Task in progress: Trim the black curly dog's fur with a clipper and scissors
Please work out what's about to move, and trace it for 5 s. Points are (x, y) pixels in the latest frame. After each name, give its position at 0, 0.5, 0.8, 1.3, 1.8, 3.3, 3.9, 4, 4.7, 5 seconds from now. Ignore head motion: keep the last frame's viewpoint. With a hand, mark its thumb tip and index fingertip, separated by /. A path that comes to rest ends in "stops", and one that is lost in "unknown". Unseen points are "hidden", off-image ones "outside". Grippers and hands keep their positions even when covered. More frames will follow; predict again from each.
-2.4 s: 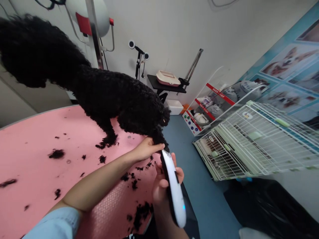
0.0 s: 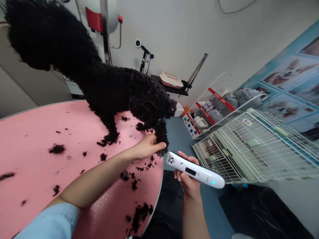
white and black electric clipper: (194, 171) (193, 177) (192, 181) (189, 186) (154, 183) (176, 169) (172, 187) (161, 196) (175, 171) (176, 170)
black curly dog: (114, 88) (113, 87) (113, 87) (108, 90) (106, 93) (126, 103) (123, 102) (123, 101) (124, 102) (126, 102)
left hand: (168, 145)/(166, 147) (168, 145)/(165, 147) (168, 145)/(166, 148) (168, 147)/(166, 152) (151, 127)/(148, 133) (145, 144)/(144, 146) (146, 144)/(145, 145) stops
right hand: (184, 173)/(188, 158) (182, 179)/(185, 166) (179, 180)/(183, 167) (177, 184)/(181, 172) (156, 176)/(151, 179) (175, 175)/(171, 164) (163, 185)/(167, 174) (148, 197)/(157, 179) (171, 173)/(169, 164) (176, 175)/(169, 164)

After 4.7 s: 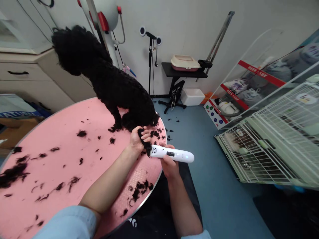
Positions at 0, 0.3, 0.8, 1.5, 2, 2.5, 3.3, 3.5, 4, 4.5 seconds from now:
white and black electric clipper: (172, 155) (173, 154) (173, 160) (167, 162) (168, 151) (161, 140) (167, 132) (161, 136) (157, 138) (164, 135)
right hand: (165, 155)/(167, 148) (171, 158)/(168, 148) (164, 163)/(164, 153) (158, 168)/(158, 155) (158, 154)/(161, 146) (160, 137)/(157, 138) (163, 127)/(159, 134) (152, 133)/(158, 139) (146, 140)/(150, 140) (164, 129)/(156, 136)

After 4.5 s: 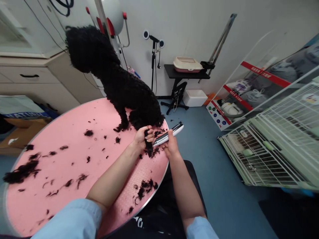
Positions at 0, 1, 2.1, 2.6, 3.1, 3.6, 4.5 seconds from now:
white and black electric clipper: (168, 135) (167, 153) (159, 172) (159, 168) (162, 176) (162, 169) (176, 147)
left hand: (151, 128)/(149, 128) (162, 131)/(163, 127) (166, 120)/(166, 126) (166, 119)/(165, 127) (167, 118)/(166, 127) (168, 118)/(168, 125) unknown
right hand: (168, 129)/(160, 136) (163, 150)/(160, 149) (155, 162)/(161, 159) (159, 160)/(161, 159) (161, 167)/(159, 162) (163, 164)/(158, 160) (173, 145)/(169, 144)

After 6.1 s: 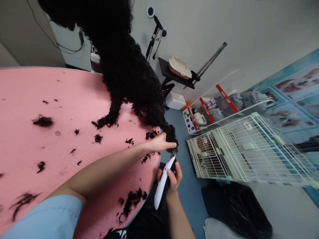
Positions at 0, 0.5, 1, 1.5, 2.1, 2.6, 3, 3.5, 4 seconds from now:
white and black electric clipper: (164, 181) (164, 182) (165, 178) (189, 172) (167, 188) (162, 180) (174, 193) (167, 158) hidden
black curly dog: (127, 68) (127, 68) (127, 70) (127, 71) (127, 71) (127, 73) (129, 76) (127, 78) (126, 73)
left hand: (176, 145)/(171, 146) (176, 145)/(171, 146) (174, 144)/(171, 144) (174, 144)/(169, 144) (176, 145)/(169, 145) (176, 149)/(169, 150) (174, 137)/(171, 134) (172, 149)/(161, 148) (169, 128)/(165, 137)
right hand: (161, 172)/(167, 172) (162, 172)/(166, 171) (162, 167)/(167, 159) (183, 171)/(181, 159) (159, 172)/(170, 173) (156, 168)/(168, 166) (162, 187)/(176, 171) (158, 160)/(160, 155) unknown

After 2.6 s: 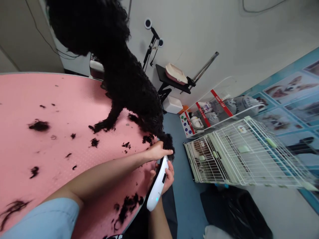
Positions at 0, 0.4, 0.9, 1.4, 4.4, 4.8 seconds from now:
white and black electric clipper: (158, 183) (170, 196) (164, 161) hidden (145, 142) (162, 151)
black curly dog: (125, 78) (126, 81) (124, 83) (124, 79) (104, 112) (117, 111)
left hand: (172, 151)/(165, 153) (170, 140)/(167, 137) (169, 151)/(158, 151) (165, 131)/(161, 140) (111, 158)/(109, 150) (135, 154)/(132, 159)
right hand: (152, 171)/(165, 168) (158, 190)/(172, 174) (154, 162)/(156, 158) unknown

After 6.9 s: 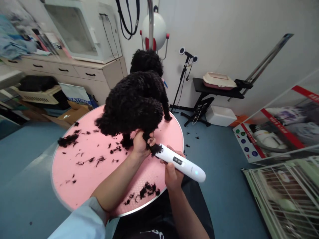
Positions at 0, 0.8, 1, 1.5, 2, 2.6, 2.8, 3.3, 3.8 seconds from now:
white and black electric clipper: (180, 163) (181, 181) (172, 183) (171, 190) (174, 188) (178, 204) (182, 200) (172, 200) (186, 204)
left hand: (147, 126)/(147, 132) (148, 130)/(148, 132) (149, 130)/(148, 132) (149, 131)/(148, 133) (150, 131)/(149, 133) (160, 134)/(156, 140) (160, 133)/(156, 139) (163, 132)/(165, 137) (172, 133)/(170, 140)
right hand: (170, 162)/(175, 153) (166, 174)/(177, 167) (160, 179)/(170, 170) (159, 183)/(171, 176) (161, 182)/(173, 172) (165, 194)/(178, 186) (169, 194)/(180, 180) (159, 199)/(170, 182) (169, 193)/(185, 180)

